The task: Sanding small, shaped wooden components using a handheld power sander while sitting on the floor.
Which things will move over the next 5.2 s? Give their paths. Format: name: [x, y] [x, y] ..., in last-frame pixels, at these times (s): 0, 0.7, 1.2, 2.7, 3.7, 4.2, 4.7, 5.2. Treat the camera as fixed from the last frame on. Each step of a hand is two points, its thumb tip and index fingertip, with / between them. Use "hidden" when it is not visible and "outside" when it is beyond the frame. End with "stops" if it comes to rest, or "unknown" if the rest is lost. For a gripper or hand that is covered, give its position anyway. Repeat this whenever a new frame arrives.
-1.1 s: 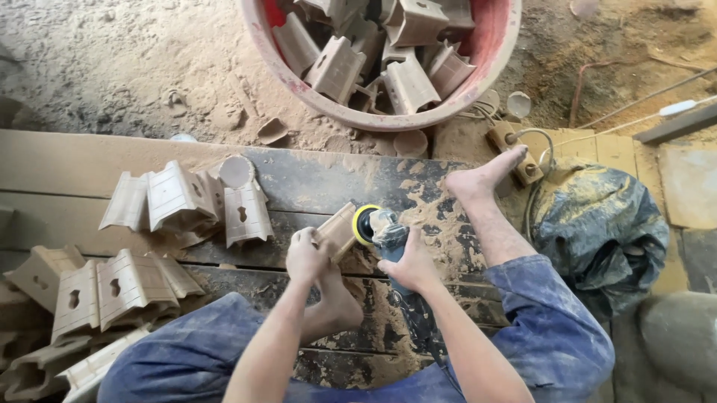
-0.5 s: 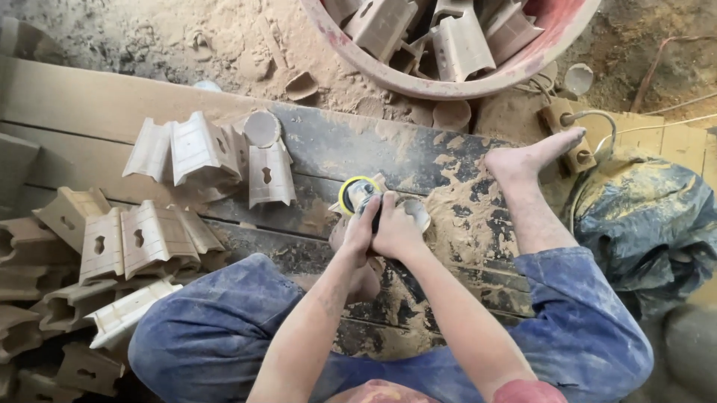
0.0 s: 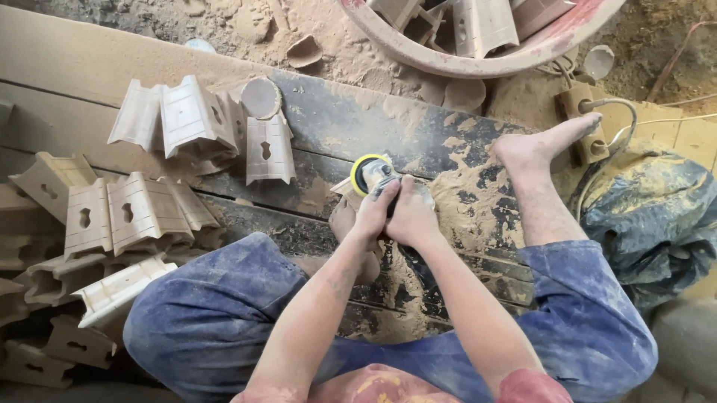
handheld power sander with yellow disc: [387, 197] [407, 191] [410, 191] [391, 220] [404, 199] [400, 192] [446, 194] [467, 231]
shaped wooden component with keyhole slot: [354, 186] [354, 186] [354, 186] [354, 186] [354, 186] [354, 186] [370, 184] [376, 190]
left hand: [409, 178]/[405, 187] [425, 177]/[421, 188] [427, 178]/[421, 185] [411, 206]/[409, 211] [427, 181]/[418, 195] [417, 175]/[411, 187] [390, 210]/[370, 185] [373, 196]/[376, 171]
right hand: [389, 210]/[403, 187] [408, 207]/[425, 185] [413, 207]/[427, 183] [396, 239]/[409, 209] [409, 216]/[420, 188] [404, 207]/[415, 183] [431, 202]/[464, 171] [450, 238]/[489, 215]

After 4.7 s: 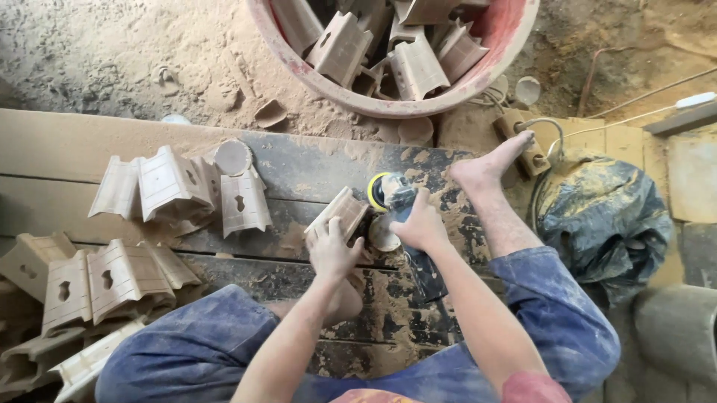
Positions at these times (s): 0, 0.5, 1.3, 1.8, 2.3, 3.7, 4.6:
handheld power sander with yellow disc: [404, 216] [428, 246] [351, 235] [353, 233] [348, 240] [354, 257] [347, 241]
left hand: [361, 240]/[339, 219] [344, 229]/[344, 206] [369, 213]/[366, 233] [370, 215]/[371, 229] [365, 223]/[367, 236] [376, 238]/[378, 248] [370, 216]/[367, 235]
right hand: [392, 225]/[417, 194] [412, 255]/[446, 229] [354, 242]/[364, 223] [357, 234]/[368, 218] [355, 242]/[362, 228] [367, 259]/[373, 241] [355, 240]/[360, 222]

